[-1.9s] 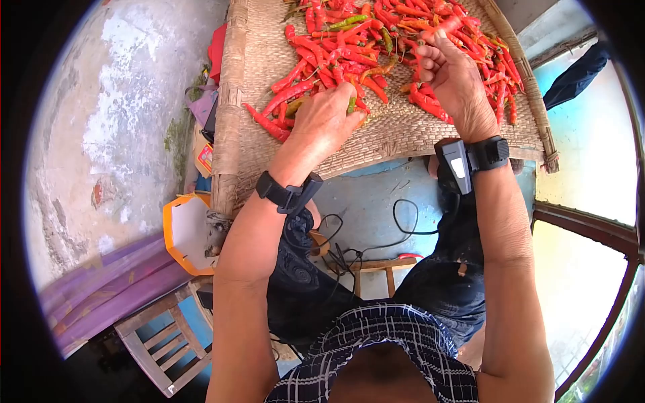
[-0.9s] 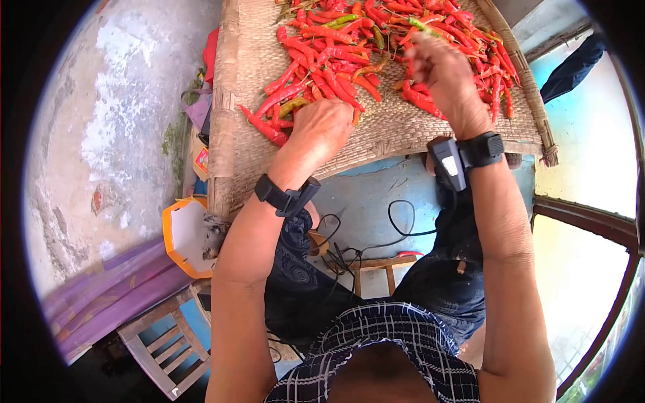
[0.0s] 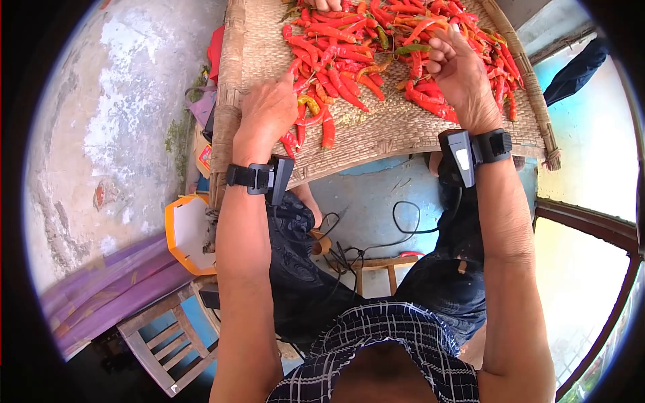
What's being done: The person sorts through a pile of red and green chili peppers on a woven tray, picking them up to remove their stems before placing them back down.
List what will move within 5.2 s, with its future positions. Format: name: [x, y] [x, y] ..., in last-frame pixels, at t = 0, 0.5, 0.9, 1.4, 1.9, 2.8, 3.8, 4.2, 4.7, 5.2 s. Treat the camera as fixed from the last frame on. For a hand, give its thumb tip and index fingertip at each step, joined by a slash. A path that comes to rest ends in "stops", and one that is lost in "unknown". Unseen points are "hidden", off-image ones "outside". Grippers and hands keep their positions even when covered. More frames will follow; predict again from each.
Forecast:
curved yellow-green chili pepper: [309, 103] [309, 103] [309, 103] [309, 103] [309, 103] [340, 99] outside [437, 15] stops
red chili pepper: hidden [336, 89] [357, 100] [376, 66] hidden hidden hidden hidden hidden hidden
red chili pepper: hidden hidden hidden [329, 69] [355, 85] hidden hidden hidden hidden hidden
plump red chili pepper: hidden hidden hidden hidden hidden hidden hidden hidden [328, 85] [322, 104]
left hand: [288, 95]/[285, 77] [333, 99]/[334, 78] [356, 109]/[355, 87] [321, 79]/[317, 76] [339, 90]/[334, 86] [335, 109]/[328, 92] [320, 115]/[312, 81] [337, 96]/[334, 82] [337, 85]/[343, 63] [324, 66]/[318, 45]
right hand: [442, 29]/[432, 34] [356, 86]/[358, 85] [361, 75]/[363, 84] [392, 50]/[391, 64] [395, 47]/[389, 55] [361, 87]/[358, 81] [435, 22]/[426, 28] [341, 109]/[343, 105] [343, 95]/[349, 111] [367, 67]/[364, 78]

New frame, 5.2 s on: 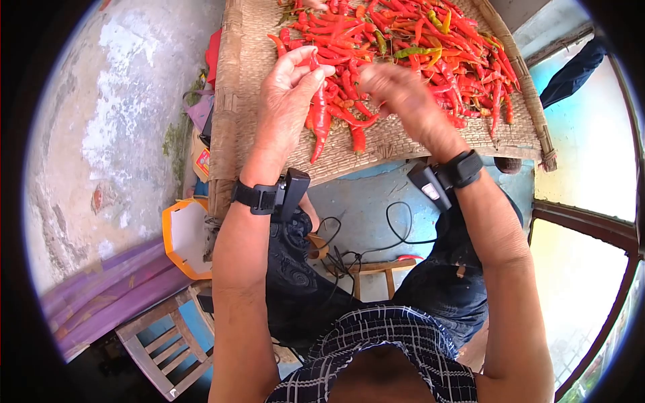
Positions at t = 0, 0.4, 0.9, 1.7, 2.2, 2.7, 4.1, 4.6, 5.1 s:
plump red chili pepper: [319, 109] [354, 87] hidden hidden hidden hidden hidden hidden hidden
slim orange-red chili pepper: hidden hidden hidden hidden hidden [322, 77] [340, 65] [348, 93] hidden
left hand: [321, 71]/[315, 49] [321, 76]/[316, 62] [328, 105]/[322, 98] [336, 87]/[332, 88] [309, 117]/[307, 100] [310, 98]/[308, 86] [315, 71]/[313, 65] [336, 83]/[336, 81] [327, 100]/[325, 85]
right hand: [364, 72]/[362, 83] [350, 95]/[358, 111] [379, 62]/[373, 69] [348, 129]/[351, 125] [412, 48]/[406, 53] [367, 112]/[367, 99] [366, 98]/[372, 102] [359, 101]/[360, 94] [442, 24]/[429, 35]

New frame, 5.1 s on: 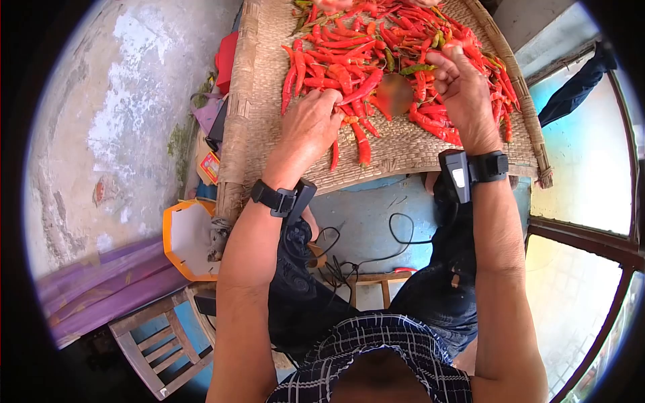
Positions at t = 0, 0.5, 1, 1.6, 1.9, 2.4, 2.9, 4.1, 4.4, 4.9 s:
orange-red chili pepper: [362, 144] [362, 144] [362, 144] [362, 144] [362, 144] [362, 144] [362, 144] [360, 96] [465, 35] hidden
long red chili pepper: [364, 88] [368, 79] [368, 70] hidden hidden hidden hidden hidden hidden hidden
slender red chili pepper: [335, 154] [335, 154] [335, 154] [342, 124] [345, 113] [372, 68] hidden hidden hidden hidden
left hand: [336, 113]/[336, 98] [349, 121]/[352, 110] [344, 108]/[347, 99] [332, 129]/[335, 110] [333, 117]/[333, 104] [333, 94]/[334, 84] [349, 94]/[344, 77] [344, 94]/[339, 84] [343, 100]/[336, 89] [352, 120]/[344, 107]
right hand: [450, 46]/[437, 56] [361, 110]/[358, 102] [373, 91]/[372, 86] [370, 106]/[370, 98] [359, 124]/[361, 116] [397, 85]/[393, 89] [360, 104]/[364, 116] [375, 114]/[373, 109] [454, 47]/[444, 51] [374, 65]/[379, 54]

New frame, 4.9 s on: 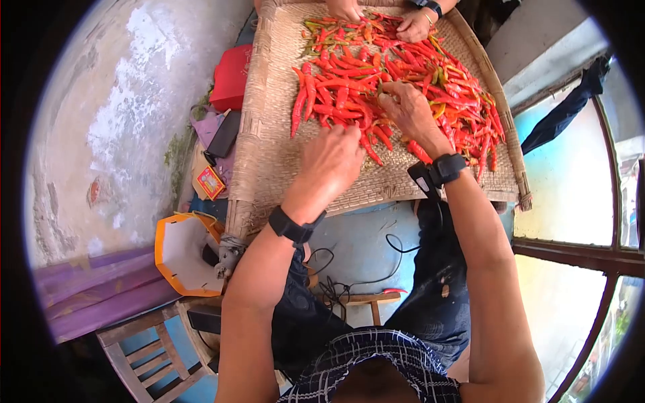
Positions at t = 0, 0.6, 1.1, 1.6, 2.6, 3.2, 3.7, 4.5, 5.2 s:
left hand: [361, 149]/[353, 136] [346, 151]/[340, 142] [336, 161]/[332, 156] [340, 162]/[337, 154] [344, 167]/[339, 155] [346, 170]/[342, 154] [338, 179]/[335, 162] [348, 216]/[354, 197] [346, 211]/[347, 194]
right hand: [381, 98]/[385, 88] [350, 94]/[351, 79] [342, 138]/[338, 124] [379, 97]/[377, 83] [401, 109]/[394, 107] [448, 104]/[435, 101] [489, 140]/[482, 135] [521, 178]/[513, 170] [508, 215]/[495, 205]

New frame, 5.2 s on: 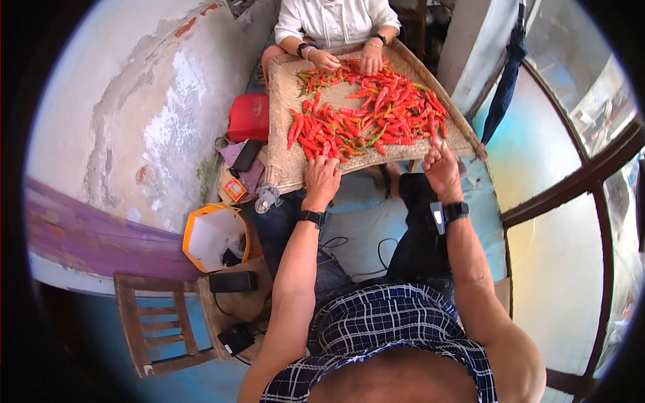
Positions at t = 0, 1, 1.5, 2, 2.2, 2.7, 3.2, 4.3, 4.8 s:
left hand: [338, 173]/[336, 160] [316, 151]/[317, 145] [306, 156]/[308, 150] [357, 98]/[353, 90] [370, 136]/[381, 122] [347, 134]/[344, 126] [341, 128]/[332, 132] [363, 141]/[352, 127] [337, 130]/[333, 122]
right hand: [444, 142]/[433, 140] [447, 157]/[437, 152] [450, 158]/[439, 153] [445, 155]/[436, 152] [445, 155]/[436, 152] [445, 154]/[435, 150] stops

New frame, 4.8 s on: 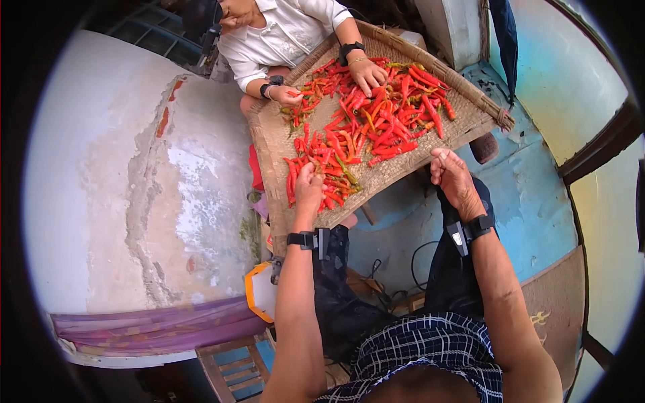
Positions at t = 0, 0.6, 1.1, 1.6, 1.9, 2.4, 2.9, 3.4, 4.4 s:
left hand: [322, 173]/[318, 164] [305, 195]/[303, 194] [314, 146]/[316, 147] [333, 163]/[336, 168] [322, 137]/[327, 138] [347, 175]/[352, 161] [304, 185]/[303, 181] [299, 214]/[296, 195] [318, 161]/[316, 156]

